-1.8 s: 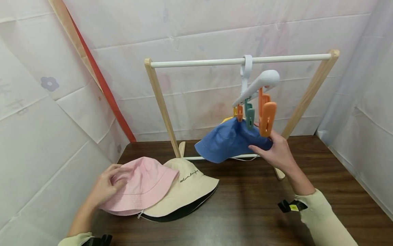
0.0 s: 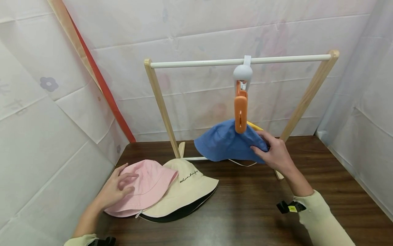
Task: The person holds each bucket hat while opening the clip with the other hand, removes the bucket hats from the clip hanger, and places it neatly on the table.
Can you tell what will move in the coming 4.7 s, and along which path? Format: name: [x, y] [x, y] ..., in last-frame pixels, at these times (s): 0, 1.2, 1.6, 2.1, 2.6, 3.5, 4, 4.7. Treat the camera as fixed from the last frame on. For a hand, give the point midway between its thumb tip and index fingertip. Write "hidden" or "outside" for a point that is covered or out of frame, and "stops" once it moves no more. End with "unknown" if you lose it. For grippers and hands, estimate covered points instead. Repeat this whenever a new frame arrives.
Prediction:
white hanger with colored clips: [243, 87] [237, 86] [235, 86] [233, 85] [229, 84] [226, 85] stops
left hand: [130, 184] [129, 178] [131, 174] [137, 171] [142, 170] [156, 168] [162, 164] [171, 160]
right hand: [247, 141] [246, 141] [244, 142] [242, 143] [240, 142] stops

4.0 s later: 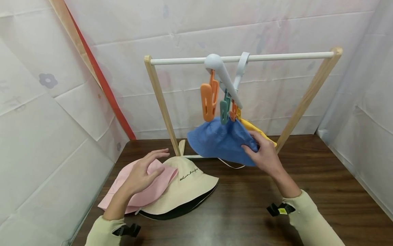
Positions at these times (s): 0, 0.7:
left hand: [162, 162] [171, 158]

